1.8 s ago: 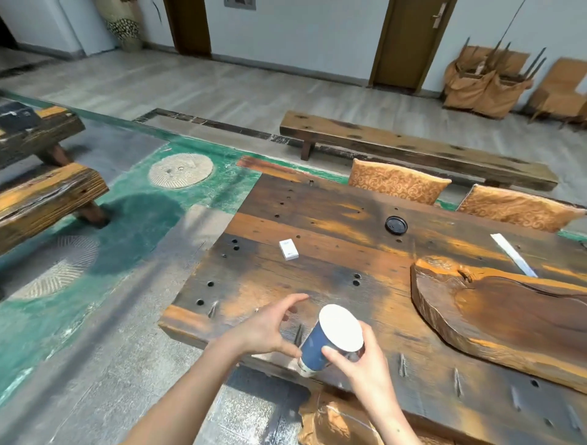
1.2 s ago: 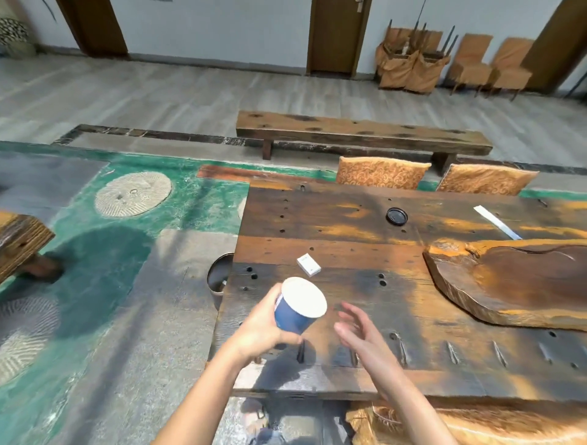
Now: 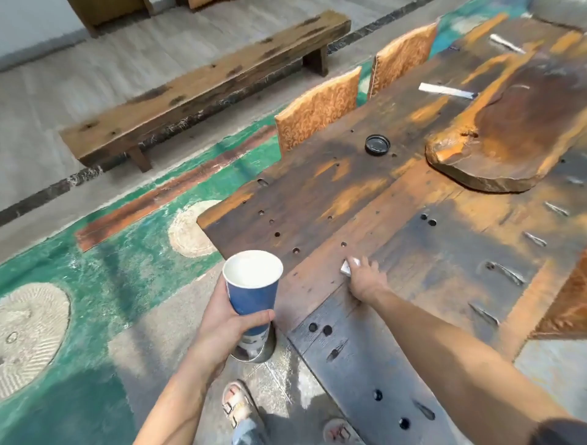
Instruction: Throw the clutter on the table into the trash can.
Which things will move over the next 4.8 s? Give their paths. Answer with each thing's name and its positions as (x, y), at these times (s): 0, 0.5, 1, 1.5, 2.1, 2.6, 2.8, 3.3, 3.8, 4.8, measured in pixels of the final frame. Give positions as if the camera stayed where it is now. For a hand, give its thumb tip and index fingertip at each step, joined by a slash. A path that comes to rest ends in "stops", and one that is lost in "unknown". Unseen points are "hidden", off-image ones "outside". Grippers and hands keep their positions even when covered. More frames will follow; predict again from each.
blue paper cup: (252, 294) (182, 200) (190, 137) (214, 81) (275, 41) (326, 27) (354, 26) (401, 19) (422, 8) outside
small white box: (348, 267) (291, 284) (252, 217) (252, 176) (273, 131) (337, 115) (369, 122) (374, 109) (378, 97) hidden
black plastic cup lid: (377, 144) (377, 144) (377, 144) (377, 144) (377, 144) (377, 144) (377, 144) (382, 140) (383, 103) (436, 86)
left hand: (278, 323)/(250, 270) (193, 225)/(188, 178) (189, 158)/(198, 123) (208, 97)/(225, 70) (263, 53)/(286, 37) (312, 36)/(340, 23) (339, 33)/(367, 25) (385, 24)/(410, 22) (409, 11)/(430, 11) outside
right hand: (355, 278)/(350, 260) (285, 278)/(299, 273) (250, 214)/(252, 212) (247, 178)/(250, 176) (275, 130)/(274, 129) (337, 105)/(350, 120) (368, 115)/(384, 129) (373, 131)/(385, 140) (405, 91)/(394, 111) (453, 74)/(441, 91)

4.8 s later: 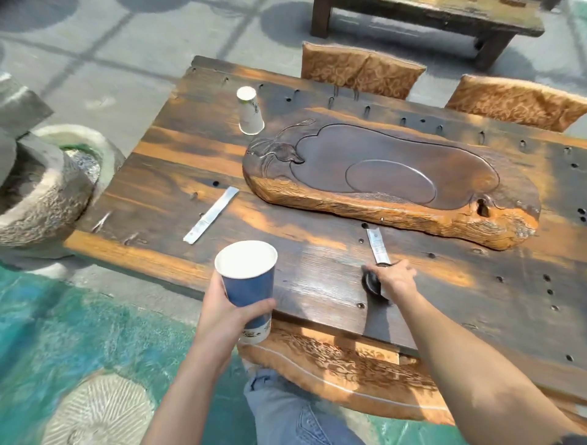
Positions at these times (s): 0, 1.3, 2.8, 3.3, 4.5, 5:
blue paper cup: (249, 286) (47, 160) (61, 61) (60, 15) (212, 50) (193, 18)
small white box: hidden (214, 256) (133, 196) (90, 175) (162, 143) (156, 145)
black plastic cup lid: (372, 284) (224, 242) (150, 191) (111, 172) (177, 144) (173, 147)
long white paper wrapper: (379, 250) (247, 230) (168, 185) (133, 170) (193, 153) (190, 156)
long white printed wrapper: (211, 215) (211, 215) (174, 182) (136, 169) (198, 155) (194, 159)
left hand: (277, 309)/(244, 265) (77, 191)/(95, 163) (75, 99)/(107, 78) (75, 59)/(113, 39) (203, 75)/(232, 53) (242, 101)/(266, 97)
right hand: (364, 264)/(396, 269) (216, 232)/(223, 242) (146, 175)/(149, 190) (110, 156)/(117, 171) (183, 137)/(182, 147) (178, 140)/(178, 149)

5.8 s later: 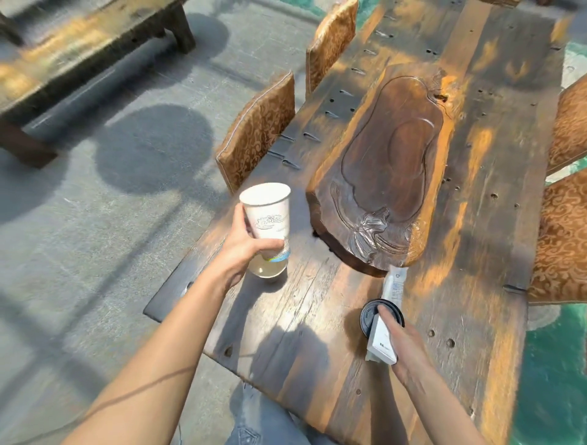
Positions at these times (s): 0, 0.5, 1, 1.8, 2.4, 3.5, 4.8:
blue paper cup: (269, 267) (269, 267) (274, 275) outside (34, 57) outside outside
small white box: (382, 340) (381, 348) (374, 353) (176, 216) (172, 139) outside outside
black plastic cup lid: (381, 318) (378, 326) (369, 331) (178, 195) (181, 123) outside outside
long white paper wrapper: (391, 295) (387, 300) (376, 303) (190, 164) (198, 102) outside outside
long white printed wrapper: (395, 289) (391, 293) (380, 297) (194, 154) (202, 97) outside outside
white paper cup: (268, 218) (265, 248) (279, 259) (62, 158) (102, 71) outside outside
left hand: (283, 249)/(263, 212) (281, 283)/(258, 235) (284, 284)/(276, 236) (64, 185)/(25, 137) (98, 89)/(83, 49) outside outside
right hand: (376, 309)/(375, 316) (372, 316)/(373, 320) (364, 320)/(365, 319) (169, 182)/(182, 185) (179, 112)/(186, 119) outside outside

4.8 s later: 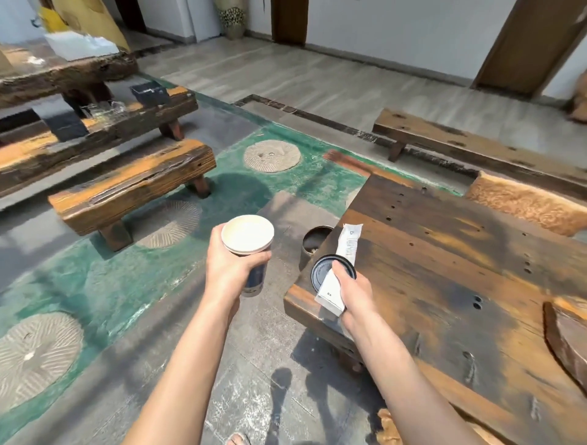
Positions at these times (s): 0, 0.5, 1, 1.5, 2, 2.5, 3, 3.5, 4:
blue paper cup: (253, 269) (234, 204) (255, 156) (283, 160) (307, 193) (319, 223) (321, 236) (320, 237) (319, 216)
small white box: (332, 292) (288, 240) (286, 197) (293, 185) (314, 204) (316, 234) (313, 252) hidden hidden
black plastic cup lid: (332, 273) (286, 220) (285, 175) (294, 160) (319, 183) (326, 218) (322, 235) (319, 239) (315, 221)
long white paper wrapper: (346, 250) (299, 206) (299, 166) (306, 155) (329, 179) (331, 214) (328, 228) (324, 238) (318, 220)
long white printed wrapper: (350, 244) (304, 202) (303, 164) (311, 154) (332, 179) (333, 213) (329, 228) (325, 238) (320, 220)
white paper cup: (248, 235) (235, 181) (261, 142) (295, 151) (317, 185) (325, 218) (324, 234) (324, 235) (324, 214)
left hand: (271, 259)/(239, 227) (245, 195)/(228, 173) (263, 149)/(259, 135) (292, 152)/(292, 149) (316, 186)/(315, 186) (325, 222)/(324, 216) (321, 239)/(319, 233) (319, 240)/(316, 241) (312, 221)/(315, 219)
right hand: (331, 266)/(329, 269) (291, 222)/(290, 224) (290, 181)/(294, 189) (298, 163)/(310, 185) (323, 195)/(326, 202) (326, 230)/(327, 233) (318, 246)/(321, 247) (316, 251)/(320, 254) (314, 238)/(317, 238)

